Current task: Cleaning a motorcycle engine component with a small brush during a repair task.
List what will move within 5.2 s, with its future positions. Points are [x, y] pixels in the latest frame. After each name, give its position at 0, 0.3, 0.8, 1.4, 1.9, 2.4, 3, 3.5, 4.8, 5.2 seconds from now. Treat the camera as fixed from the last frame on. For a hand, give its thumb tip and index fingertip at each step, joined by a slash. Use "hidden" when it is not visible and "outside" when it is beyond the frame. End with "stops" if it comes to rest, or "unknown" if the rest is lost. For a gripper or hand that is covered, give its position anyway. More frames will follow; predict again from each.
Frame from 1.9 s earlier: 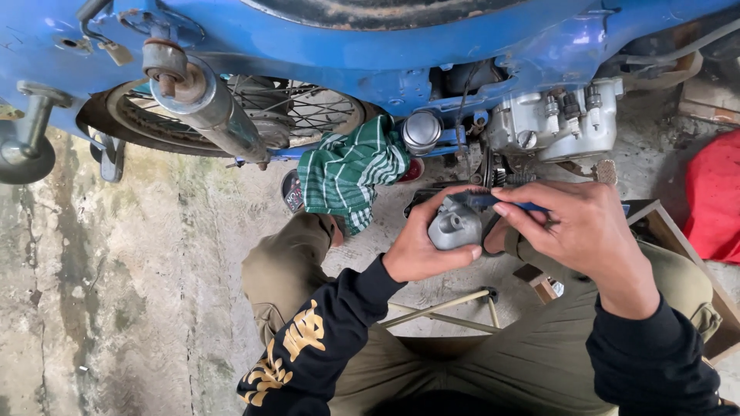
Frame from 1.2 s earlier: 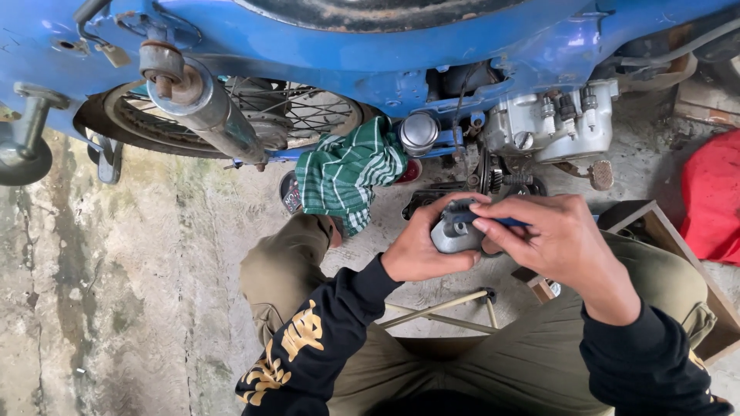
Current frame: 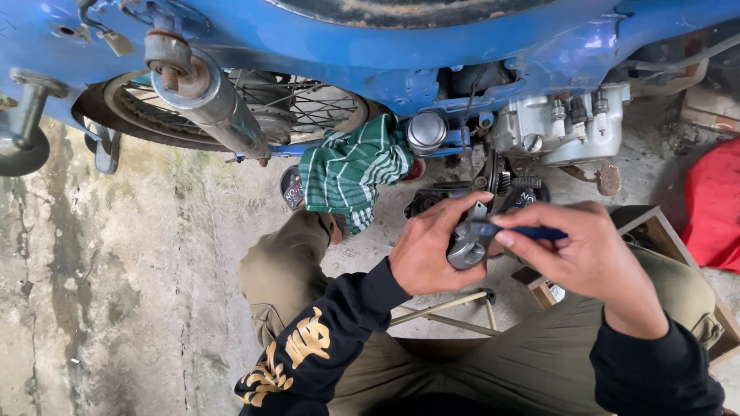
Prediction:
grey metal engine housing: [467, 240] [467, 242] [466, 244] [465, 236] [463, 233] [462, 231] [438, 216] [440, 215] [431, 211] [426, 208]
small blue-handled brush: [534, 232] [535, 223] [529, 239] [534, 222] [524, 229] [522, 233] [515, 235] [491, 254] [485, 253] [492, 240]
left hand: [480, 260]/[485, 193] [482, 261]/[483, 195] [484, 260]/[488, 196] [484, 257]/[482, 191] [483, 257]/[490, 197] [480, 253]/[489, 198] [424, 178]/[457, 176] [444, 187]/[461, 176] [421, 179]/[444, 167] [413, 174]/[437, 167]
right hand: [502, 243]/[492, 220] [504, 230]/[497, 209] [498, 248]/[492, 228] [506, 229]/[500, 209] [496, 237]/[491, 216] [494, 240]/[488, 220] [484, 237]/[479, 220] [465, 260]/[457, 248] [458, 260]/[451, 246] [469, 244]/[465, 230]

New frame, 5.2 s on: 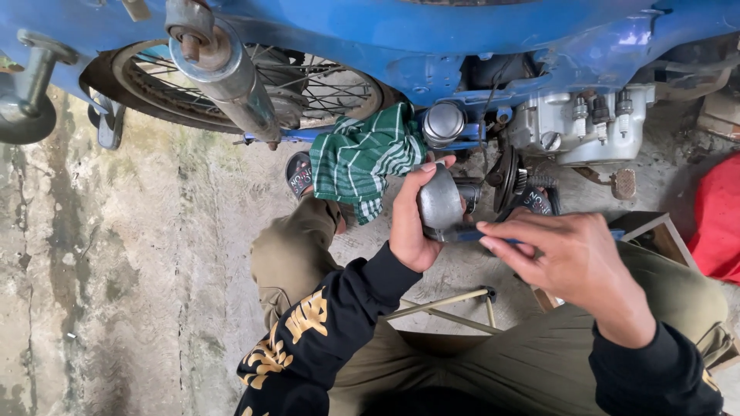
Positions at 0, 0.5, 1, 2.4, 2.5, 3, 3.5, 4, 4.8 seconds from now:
grey metal engine housing: [442, 202] [446, 206] [453, 209] [468, 224] [467, 223] [465, 220] [464, 219] [470, 214] [472, 210]
small blue-handled brush: [511, 238] [517, 239] [504, 251] [538, 225] [516, 254] [531, 235] [531, 237] [542, 233] [540, 211]
left hand: [432, 166]/[456, 160] [435, 172]/[451, 167] [448, 177]/[470, 170] [476, 198]/[491, 184] [477, 199]/[491, 186] [473, 196]/[489, 180] [475, 194]/[488, 180] [495, 226]/[488, 179] [490, 238]/[457, 158]
right hand: [487, 241]/[483, 227] [494, 242]/[490, 229] [475, 259]/[468, 250] [515, 231]/[512, 211] [491, 262]/[483, 251] [503, 241]/[503, 220] [505, 242]/[505, 223] [508, 236]/[503, 221] [519, 210]/[516, 193]

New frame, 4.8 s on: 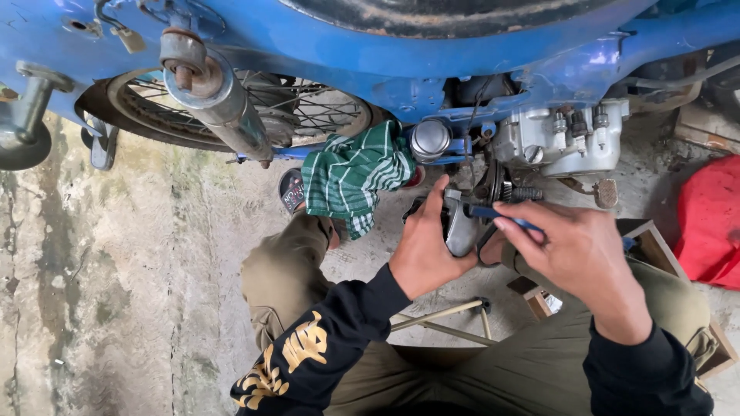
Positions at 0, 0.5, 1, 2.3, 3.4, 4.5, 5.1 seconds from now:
grey metal engine housing: [460, 223] [463, 223] [461, 217] [456, 207] stops
small blue-handled brush: [524, 223] [530, 227] [543, 235] [504, 247] [503, 248] [504, 248] [512, 245]
left hand: [478, 250]/[443, 174] [481, 250]/[457, 173] [476, 246]/[453, 168] [474, 243]/[442, 165] [476, 240]/[442, 166] [476, 241]/[444, 161] [468, 238]/[444, 164]
right hand: [503, 222]/[501, 206] [511, 229]/[509, 214] [517, 237]/[512, 221] [479, 248]/[473, 235] [478, 249]/[473, 234] [478, 252]/[473, 233] [484, 246]/[480, 227]

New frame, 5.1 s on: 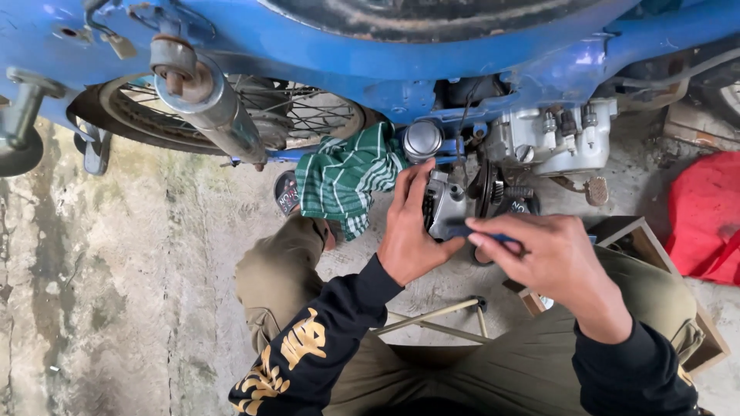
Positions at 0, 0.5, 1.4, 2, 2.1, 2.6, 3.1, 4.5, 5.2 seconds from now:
grey metal engine housing: [446, 206] [449, 203] [448, 207] [447, 212] [448, 214] [450, 220] [436, 214] [432, 188] [427, 176]
small blue-handled brush: [503, 239] [495, 242] [512, 231] [520, 225] [510, 241] [531, 226] [576, 196] [482, 226] [449, 207]
left hand: [460, 233]/[435, 160] [466, 232]/[441, 159] [465, 227]/[440, 157] [470, 234]/[448, 162] [467, 241]/[452, 167] [469, 251]/[478, 204] [424, 208]/[475, 208] [427, 185]/[443, 171] [422, 171]/[427, 148]
right hand: [476, 241]/[471, 222] [474, 241]/[468, 237] [485, 233]/[484, 215] [491, 227]/[490, 208] [480, 248]/[474, 229] [497, 228]/[497, 211] [543, 184]/[548, 169] [475, 232]/[466, 204] [463, 229]/[448, 206]

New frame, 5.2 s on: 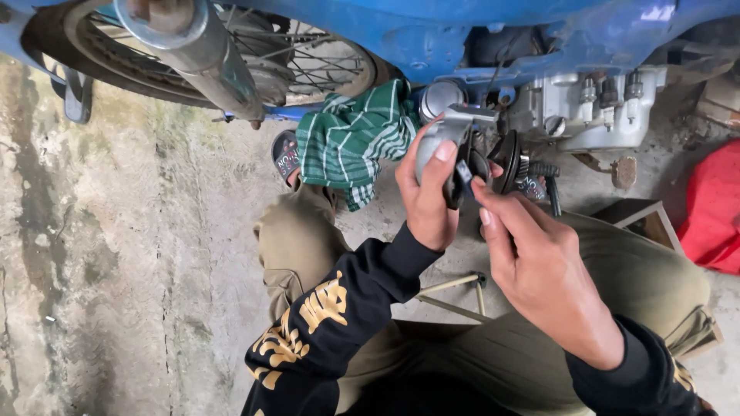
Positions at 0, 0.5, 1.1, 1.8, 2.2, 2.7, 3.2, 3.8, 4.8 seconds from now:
grey metal engine housing: [452, 153] [434, 148] [454, 165] [444, 169] [474, 180] [436, 163] [471, 183] [480, 181] [437, 154]
small blue-handled brush: [476, 191] [486, 229] [486, 205] [492, 223] [502, 212] [526, 256] [519, 234] [515, 226] [524, 217]
left hand: [448, 146]/[455, 119] [403, 135]/[443, 117] [451, 172]/[451, 126] [436, 169]/[440, 128] [472, 182]/[472, 141] [407, 152]/[446, 133] [468, 190]/[478, 145] [476, 184]/[482, 145] [420, 149]/[429, 116]
right hand: [490, 217]/[476, 189] [502, 252]/[484, 225] [496, 224]/[488, 204] [504, 237]/[494, 222] [508, 226]/[496, 207] [514, 264]/[495, 241] [504, 224]/[495, 208] [509, 224]/[498, 206] [516, 227]/[518, 192]

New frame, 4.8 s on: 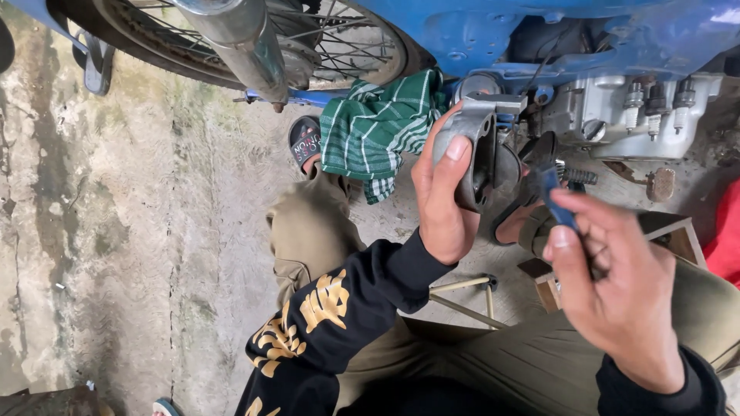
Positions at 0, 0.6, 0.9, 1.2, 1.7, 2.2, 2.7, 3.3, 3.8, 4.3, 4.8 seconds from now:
grey metal engine housing: [480, 150] [485, 160] [484, 162] [495, 166] [483, 159] [491, 170] [484, 160] [492, 172] [504, 185] [522, 197] [509, 178]
small blue-handled brush: [569, 225] [533, 228] [549, 219] [555, 221] [595, 218] [553, 218] [548, 205] [580, 208] [643, 181] [647, 168] [621, 181]
left hand: [463, 143]/[473, 108] [489, 163]/[478, 117] [492, 164]/[479, 120] [506, 171]/[490, 123] [456, 126]/[488, 127] [470, 144]/[496, 141] [459, 130]/[473, 146] [465, 133]/[528, 135] [480, 145]/[538, 148] [498, 156]/[540, 162] [485, 138]/[534, 145]
right hand: [558, 235]/[565, 198] [525, 231]/[542, 195] [541, 217]/[553, 184] [548, 218]/[559, 183] [601, 230]/[600, 180] [563, 231]/[550, 190] [548, 212]/[550, 168] [514, 225]/[590, 156] [566, 191]/[673, 146] [567, 171]/[680, 124] [534, 201]/[647, 126]

